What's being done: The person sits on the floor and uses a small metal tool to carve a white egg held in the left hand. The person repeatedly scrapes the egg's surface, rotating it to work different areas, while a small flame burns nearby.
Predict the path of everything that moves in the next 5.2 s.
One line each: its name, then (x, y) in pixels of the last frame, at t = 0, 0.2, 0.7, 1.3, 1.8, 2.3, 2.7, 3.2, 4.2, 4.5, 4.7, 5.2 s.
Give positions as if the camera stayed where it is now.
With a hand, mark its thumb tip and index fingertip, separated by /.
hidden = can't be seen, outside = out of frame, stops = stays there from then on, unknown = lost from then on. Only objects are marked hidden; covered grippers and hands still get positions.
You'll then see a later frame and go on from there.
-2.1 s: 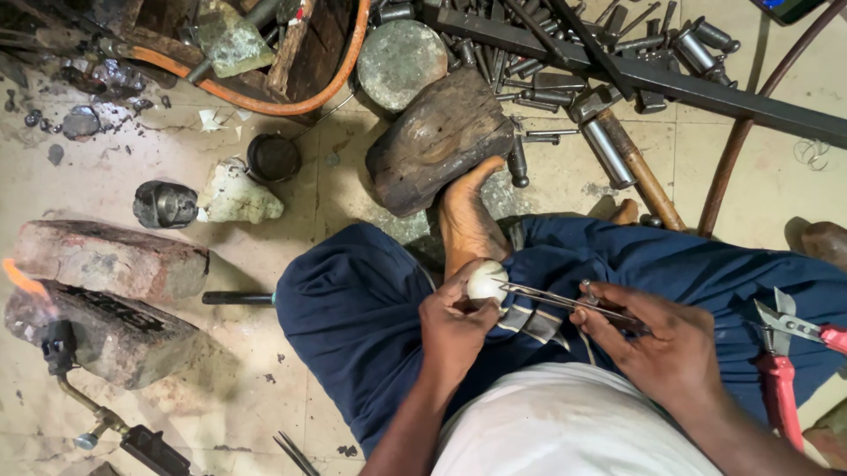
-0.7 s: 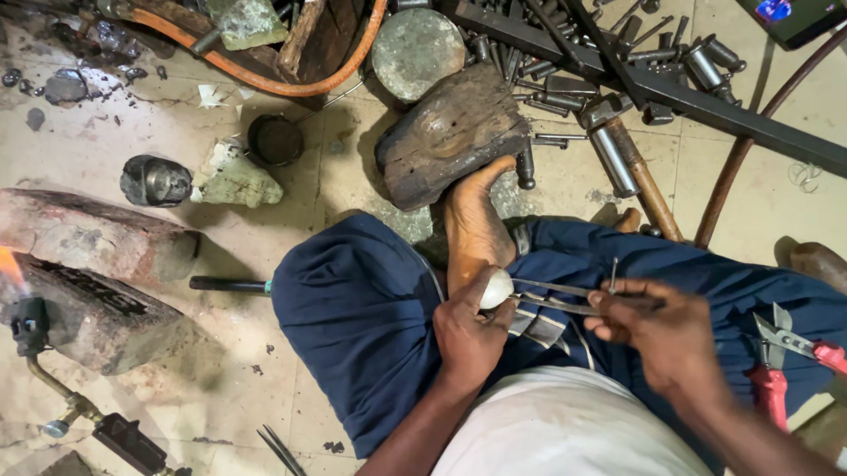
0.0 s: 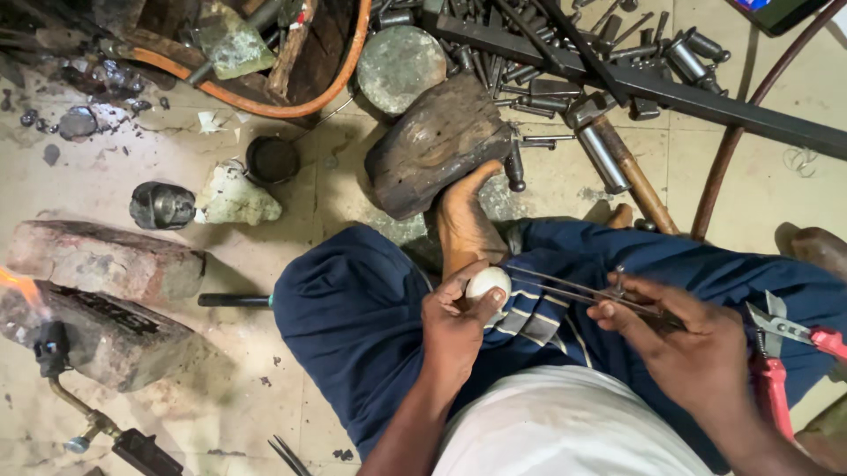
white egg-shaped piece: (488, 287) (487, 289) (482, 288) (476, 286) (463, 290) (456, 288) (455, 289) (464, 285) (484, 281) (480, 286) stops
two-pronged metal divider tool: (586, 295) (574, 304) (553, 307) (537, 305) (498, 302) (472, 299) (510, 288) (538, 301) (558, 297) (543, 302) stops
left hand: (503, 287)/(491, 262) (487, 283)/(480, 268) (493, 300)/(483, 269) (488, 294)/(473, 270) (474, 298)/(463, 275) (467, 295)/(455, 274) (467, 297)/(457, 275) (476, 291)/(461, 266) (496, 290)/(488, 264) (489, 298)/(480, 269) stops
right hand: (613, 308)/(618, 280) (590, 316)/(594, 294) (561, 315)/(568, 293) (540, 314)/(545, 292) (501, 311)/(502, 298) (485, 320)/(476, 302) (512, 289)/(517, 273) (551, 302)/(552, 295) (568, 301)/(574, 288) (552, 312)/(558, 295) stops

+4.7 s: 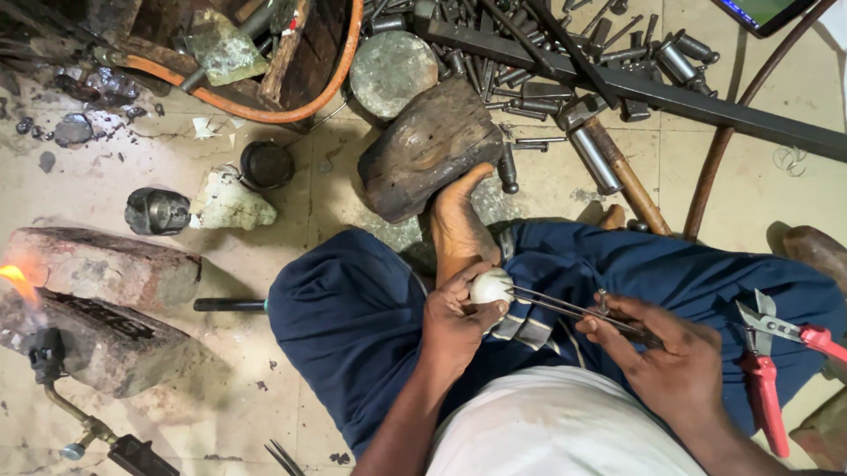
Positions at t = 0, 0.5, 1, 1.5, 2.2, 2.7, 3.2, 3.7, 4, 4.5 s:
white egg-shaped piece: (491, 288) (491, 286) (486, 287) (474, 292) (470, 294) (479, 288) (482, 292) (481, 291) (479, 292) (471, 293)
two-pronged metal divider tool: (584, 312) (579, 314) (560, 306) (495, 312) (561, 312) (590, 294) (570, 315) (566, 316) (560, 315) (521, 309)
left hand: (506, 305)/(492, 266) (507, 302)/(494, 265) (504, 296)/(490, 263) (486, 301)/(472, 272) (487, 303)/(471, 273) (492, 296)/(467, 267) (493, 308)/(478, 267) (491, 308)/(478, 265) (494, 307)/(477, 267) (487, 302)/(470, 273)
right hand: (599, 323)/(607, 300) (592, 325)/(600, 299) (564, 314)/(573, 287) (515, 336)/(510, 319) (572, 312)/(576, 303) (606, 301)/(614, 280) (585, 327)/(588, 304) (579, 327)/(583, 303) (570, 325)/(579, 302) (526, 320)/(525, 296)

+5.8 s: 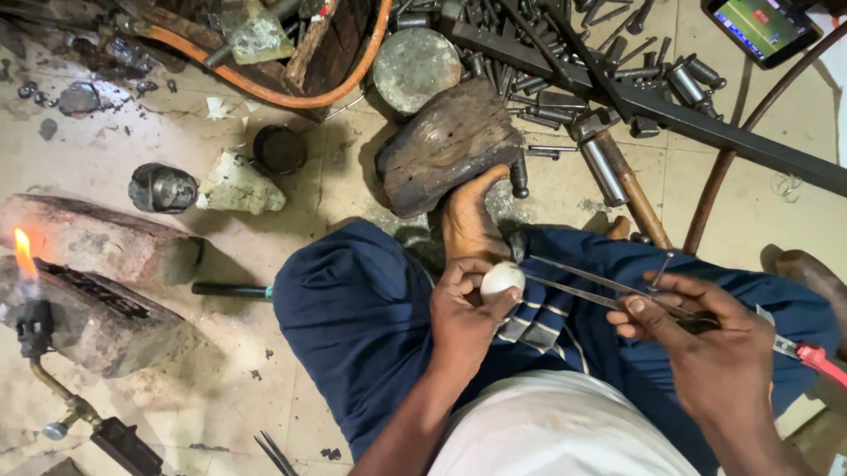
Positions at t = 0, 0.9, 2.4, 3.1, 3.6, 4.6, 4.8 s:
white egg-shaped piece: (502, 282) (512, 286) (502, 286) (497, 287) (506, 281) (522, 289) (522, 289)
two-pronged metal divider tool: (621, 295) (606, 315) (554, 300) (589, 302) (653, 300) (621, 324) (620, 325)
left hand: (518, 290)/(495, 267) (527, 301)/(512, 260) (514, 299)/(499, 263) (517, 297)/(499, 265) (510, 289)/(502, 259) (535, 305)/(521, 271) (535, 307)/(518, 271)
right hand: (642, 306)/(648, 283) (619, 327)/(625, 306) (565, 316)/(561, 291) (599, 299)/(608, 287) (679, 307)/(676, 296) (633, 334)/(642, 314) (630, 337)/(640, 317)

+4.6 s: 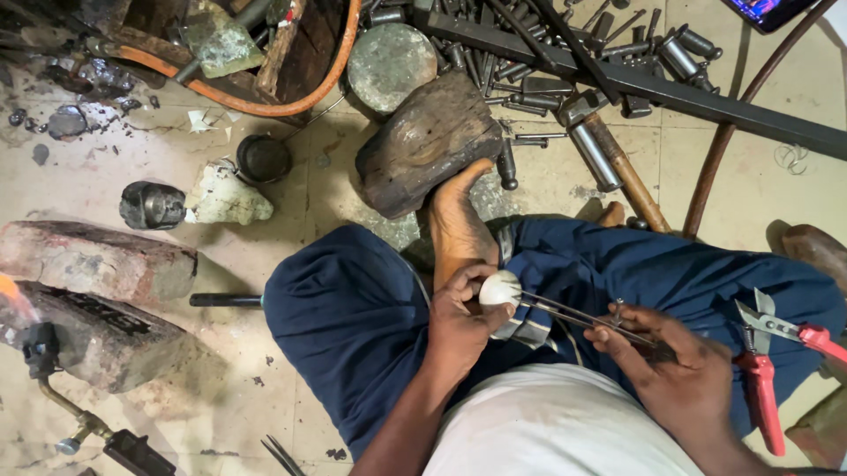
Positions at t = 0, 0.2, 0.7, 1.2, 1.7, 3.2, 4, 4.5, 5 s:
white egg-shaped piece: (500, 291) (501, 290) (501, 291) (494, 289) (485, 291) (518, 305) (526, 299) (524, 292) (533, 285)
two-pronged metal divider tool: (597, 323) (597, 324) (593, 324) (570, 313) (523, 309) (669, 325) (663, 325) (674, 322) (659, 326)
left hand: (514, 306)/(499, 272) (514, 308)/(497, 272) (515, 308)/(501, 274) (514, 300)/(499, 271) (501, 304)/(488, 275) (515, 327)/(501, 278) (513, 312)/(508, 300) (515, 304)/(508, 299) (533, 301)/(523, 285)
right hand: (609, 333)/(618, 312) (607, 336)/(616, 315) (603, 334)/(614, 313) (578, 320)/(588, 299) (540, 335)/(535, 312) (696, 322)/(707, 310) (701, 318)/(685, 309) (707, 316)/(693, 304) (685, 310)/(680, 299)

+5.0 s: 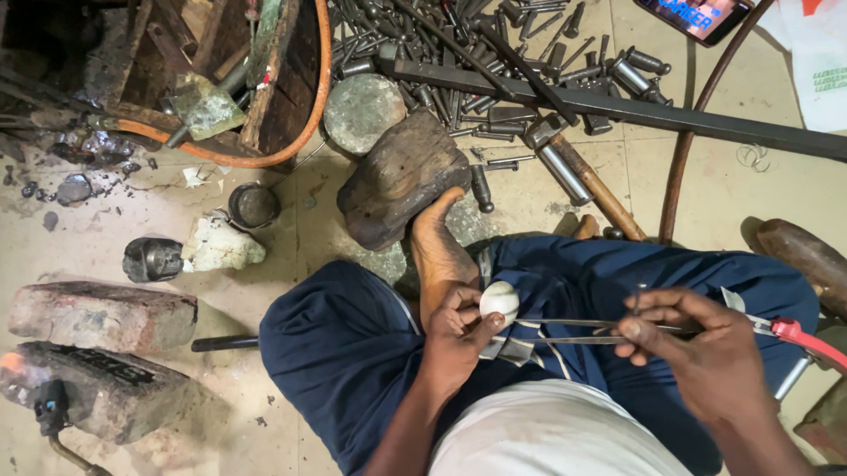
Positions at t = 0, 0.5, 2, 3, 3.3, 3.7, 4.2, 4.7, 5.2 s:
two-pronged metal divider tool: (615, 332) (621, 327) (592, 320) (570, 316) (562, 310) (554, 304) stops
right hand: (636, 315)/(632, 305) (638, 313)/(637, 303) (608, 322)/(607, 307) (576, 319)/(595, 300) (567, 309)/(575, 291) (554, 303)/(574, 280) (548, 303)/(570, 279) (545, 305)/(569, 285) (545, 306)/(559, 273)

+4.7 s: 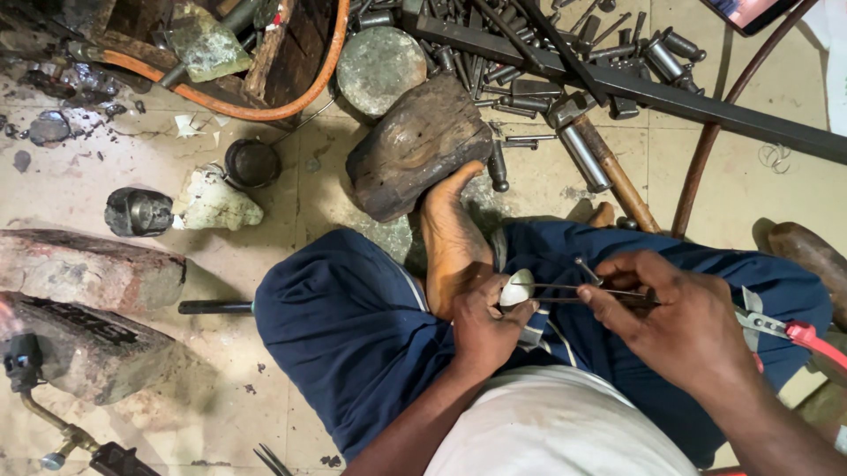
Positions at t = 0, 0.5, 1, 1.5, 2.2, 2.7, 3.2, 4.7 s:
two-pronged metal divider tool: (592, 294) (590, 293) (585, 296) (592, 291) (610, 283) (594, 290) (581, 291) (638, 317)
left hand: (533, 302)/(516, 286) (534, 301)/(518, 285) (533, 303)/(515, 285) (533, 302)/(517, 283) (531, 299)/(515, 281) (534, 301)/(515, 284) (529, 301)/(514, 287) (546, 299)/(533, 268)
right hand: (585, 293)/(611, 273) (585, 294)/(600, 261) (584, 303)/(582, 269) (598, 292)/(607, 262) (611, 277)/(616, 264) (594, 289)/(606, 262) (580, 295)/(587, 267) (654, 330)/(660, 305)

